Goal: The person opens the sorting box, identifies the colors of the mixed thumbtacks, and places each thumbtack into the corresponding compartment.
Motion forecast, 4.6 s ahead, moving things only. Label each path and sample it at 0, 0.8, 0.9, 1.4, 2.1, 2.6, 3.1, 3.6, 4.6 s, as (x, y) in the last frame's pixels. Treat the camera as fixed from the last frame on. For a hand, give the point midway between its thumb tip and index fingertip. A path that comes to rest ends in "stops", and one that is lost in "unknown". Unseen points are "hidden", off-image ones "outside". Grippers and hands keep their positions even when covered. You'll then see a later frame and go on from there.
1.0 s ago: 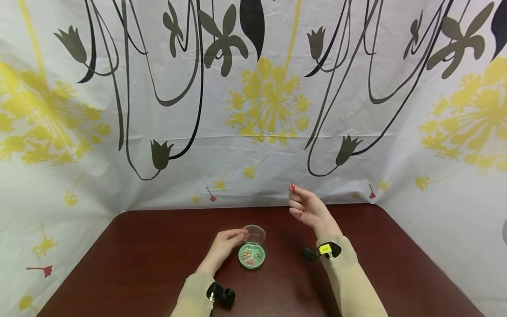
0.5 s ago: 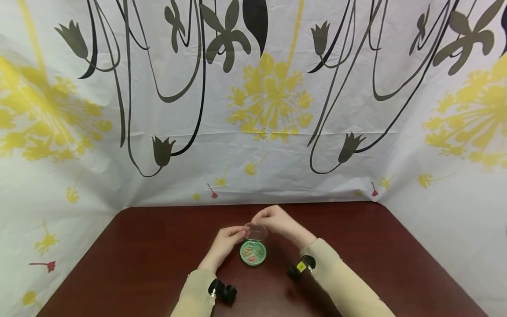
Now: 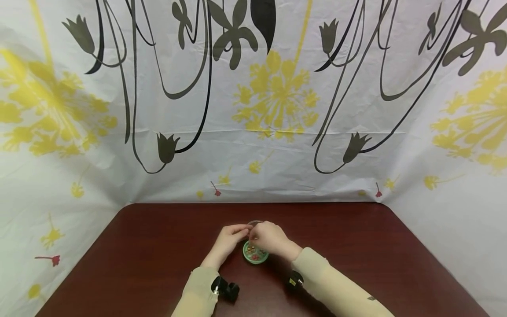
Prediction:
left hand: (255, 228) (255, 228) (256, 229) (255, 229) (264, 214) (269, 224) (269, 246) (269, 249) (268, 251)
right hand: (254, 242) (262, 242) (268, 243) (273, 257) stops

